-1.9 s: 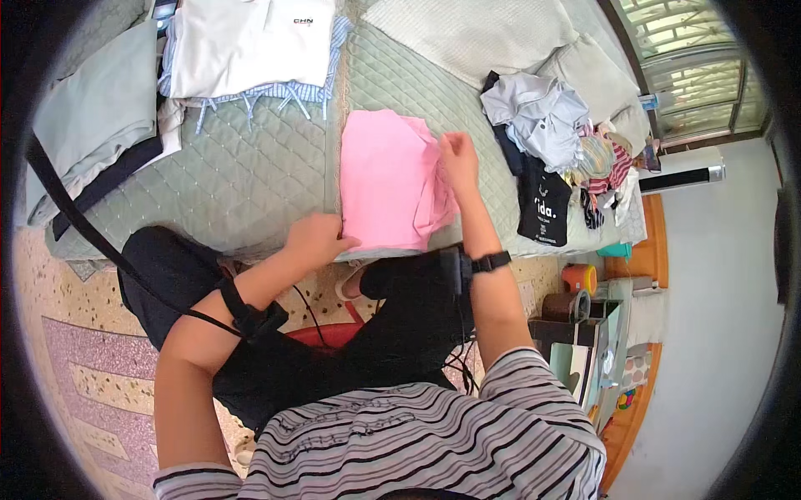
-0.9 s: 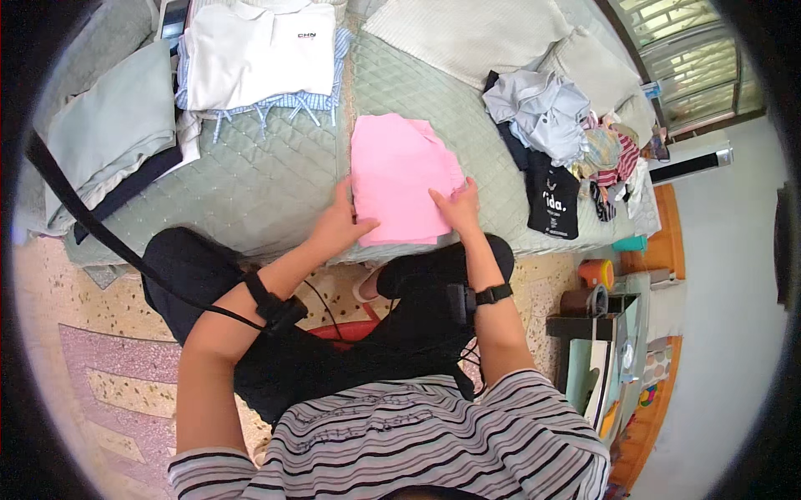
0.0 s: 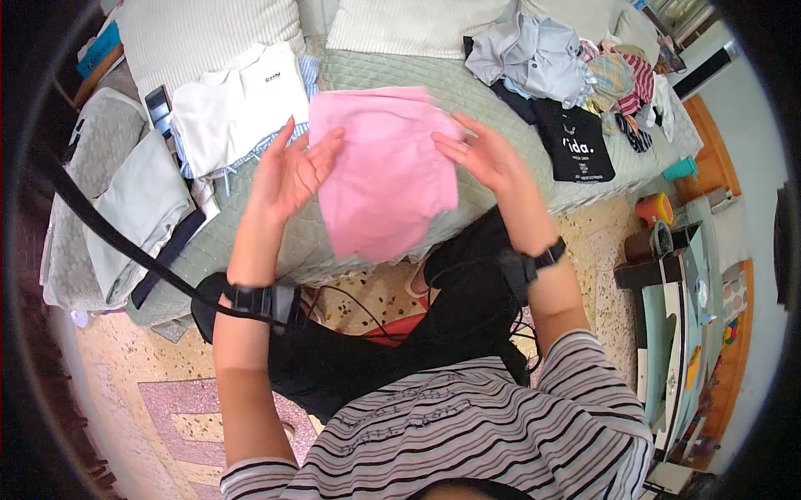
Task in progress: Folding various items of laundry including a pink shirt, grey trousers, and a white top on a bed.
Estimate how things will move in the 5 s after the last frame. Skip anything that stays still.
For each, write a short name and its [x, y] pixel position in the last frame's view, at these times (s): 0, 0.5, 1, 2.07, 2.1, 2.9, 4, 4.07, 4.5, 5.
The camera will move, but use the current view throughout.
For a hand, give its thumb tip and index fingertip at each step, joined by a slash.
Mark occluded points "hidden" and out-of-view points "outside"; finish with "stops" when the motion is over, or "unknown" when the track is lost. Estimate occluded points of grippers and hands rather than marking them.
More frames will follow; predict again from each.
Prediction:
pink folded garment: [383, 169] [372, 177] [373, 176] [373, 180] [372, 181] [370, 180] [201, 177] [175, 185] [122, 205] [128, 202]
left hand: [297, 131]/[331, 133] [347, 199]/[322, 173] [344, 213]/[329, 187] [317, 213]/[308, 198] [316, 214]/[307, 197] [316, 225]/[311, 211] [165, 188]/[165, 169] [140, 198]/[140, 180] [98, 238]/[89, 241] [153, 224]/[143, 211]
right hand: [464, 123]/[451, 119] [411, 172]/[443, 146] [413, 138]/[405, 130] [389, 234]/[397, 228] [392, 233]/[400, 228] [427, 201]/[436, 205] [228, 159]/[234, 116] [195, 160]/[200, 118] [138, 193]/[148, 154] [259, 182]/[254, 162]

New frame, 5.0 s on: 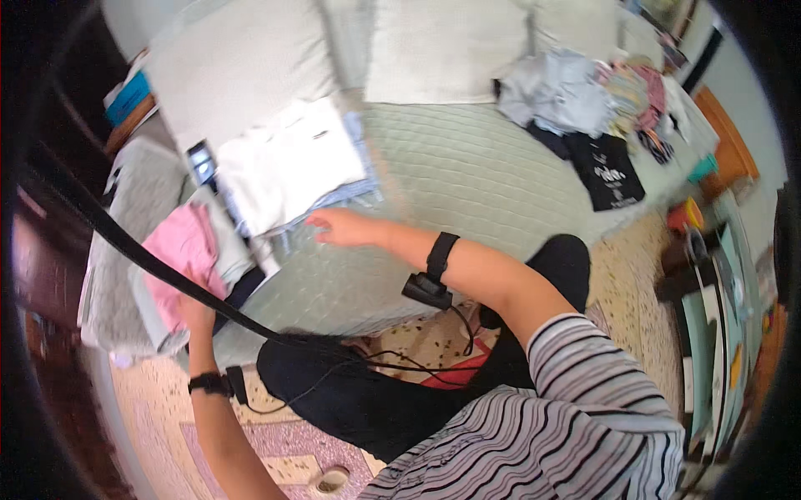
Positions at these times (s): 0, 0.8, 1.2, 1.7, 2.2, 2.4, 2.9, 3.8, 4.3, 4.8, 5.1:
light grey trousers: [554, 91] [554, 91] [546, 92] [484, 179] [478, 219] [476, 220] [466, 220] [424, 184] [416, 228] [436, 248] [462, 251]
small white garment: hidden hidden hidden [480, 155] [480, 155] [480, 155] [473, 169] [554, 129] stops
left hand: [207, 279]/[195, 265] [422, 236]/[400, 208] unknown
right hand: [319, 240]/[311, 220] [535, 121]/[567, 107] [523, 121]/[538, 114] [462, 291]/[459, 279] [520, 170]/[523, 157] [500, 217]/[509, 195] [496, 197]/[487, 173] [452, 233]/[448, 185] [470, 346]/[436, 316] [428, 279]/[418, 258] [476, 282]/[454, 253]

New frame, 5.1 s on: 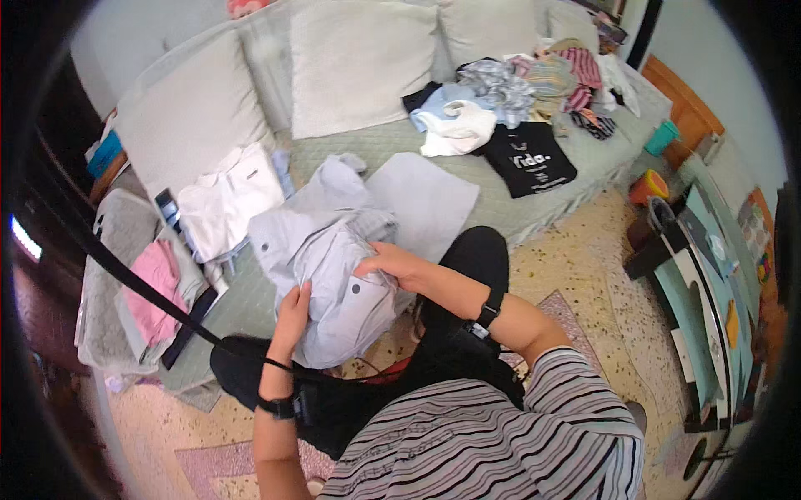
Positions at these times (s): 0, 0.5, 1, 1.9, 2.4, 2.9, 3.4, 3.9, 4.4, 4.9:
light grey trousers: [350, 250] [365, 256] [372, 284] [333, 275] [332, 289] [326, 280] [328, 290] [330, 311] [311, 292] [317, 288]
left hand: [305, 284]/[311, 294] [299, 229]/[308, 219] [351, 310]/[358, 306] [252, 286]/[238, 254] [232, 241]/[238, 236] [224, 246]/[234, 235] [239, 241]/[241, 222] [221, 248]/[241, 225] [249, 252]/[249, 225] [248, 181]/[257, 173]
right hand: [357, 273]/[348, 254] [391, 331]/[325, 298] [393, 297]/[362, 266] [398, 214]/[400, 183] [401, 271]/[380, 246] [393, 223]/[389, 197] [328, 376]/[303, 353] [335, 320]/[309, 307] [279, 243]/[267, 201] [298, 235]/[279, 205]

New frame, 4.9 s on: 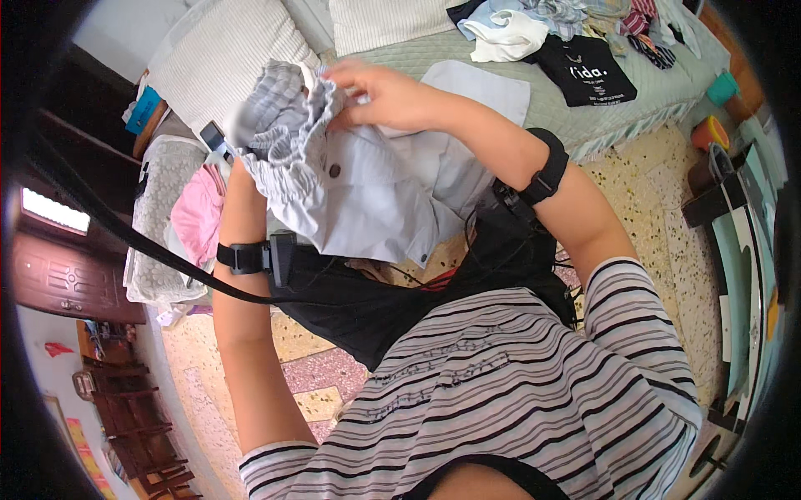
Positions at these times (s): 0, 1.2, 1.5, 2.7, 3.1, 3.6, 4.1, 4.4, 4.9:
light grey trousers: [357, 175] [374, 68] [217, 58] [413, 184] [410, 198] [401, 163] [391, 145] [386, 159] [398, 159]
left hand: [284, 81]/[293, 74] [251, 69]/[291, 56] unknown
right hand: [334, 117]/[313, 91] outside unknown

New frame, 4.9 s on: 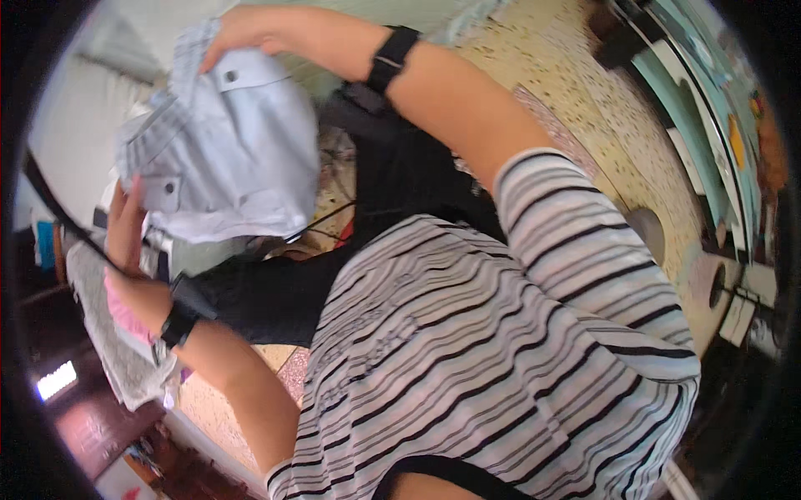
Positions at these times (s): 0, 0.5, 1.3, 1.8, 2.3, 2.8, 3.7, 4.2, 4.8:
light grey trousers: [232, 144] [222, 168] [198, 202] [196, 177] [160, 154] [158, 196] hidden [167, 158] [211, 126]
left hand: [134, 182]/[140, 171] [122, 148]/[127, 158] [85, 214]/[94, 196] [175, 238]/[168, 220] [61, 175]/[72, 173] [70, 91]/[101, 81] unknown
right hand: [199, 63]/[194, 53] [188, 150]/[163, 92] [164, 202]/[151, 156] [152, 113]/[143, 100] [155, 8]/outside [97, 123]/[89, 86] unknown

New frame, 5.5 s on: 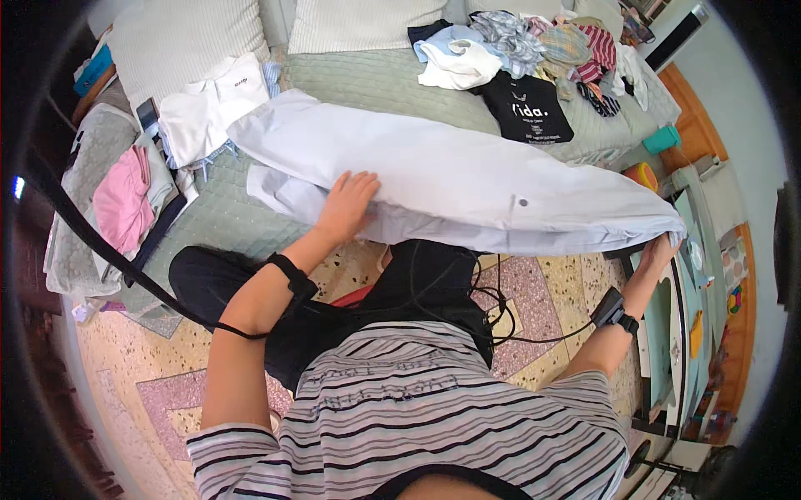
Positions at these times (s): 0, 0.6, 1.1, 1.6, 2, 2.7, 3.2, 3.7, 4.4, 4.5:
light grey trousers: [438, 175] [434, 186] [425, 190] [407, 98] [335, 105] [322, 146] [310, 146] [301, 169] [289, 177] [290, 164]
left hand: [371, 213]/[377, 184] [305, 177]/[309, 172] [283, 197]/[296, 209] [134, 120]/[138, 113] [74, 164]/[77, 163] [154, 234]/[162, 230] [152, 237]/[157, 235] [135, 199]/[126, 199] [138, 166]/[130, 170] [132, 161]/[125, 168]
right hand: [665, 217]/[671, 209] [640, 236]/[644, 228] [637, 239]/[640, 231] [656, 179]/[659, 166] [567, 67]/[567, 50] [507, 144]/[501, 150] [497, 116]/[499, 121] [427, 94]/[438, 74] [366, 95]/[369, 91] [365, 83]/[369, 80]

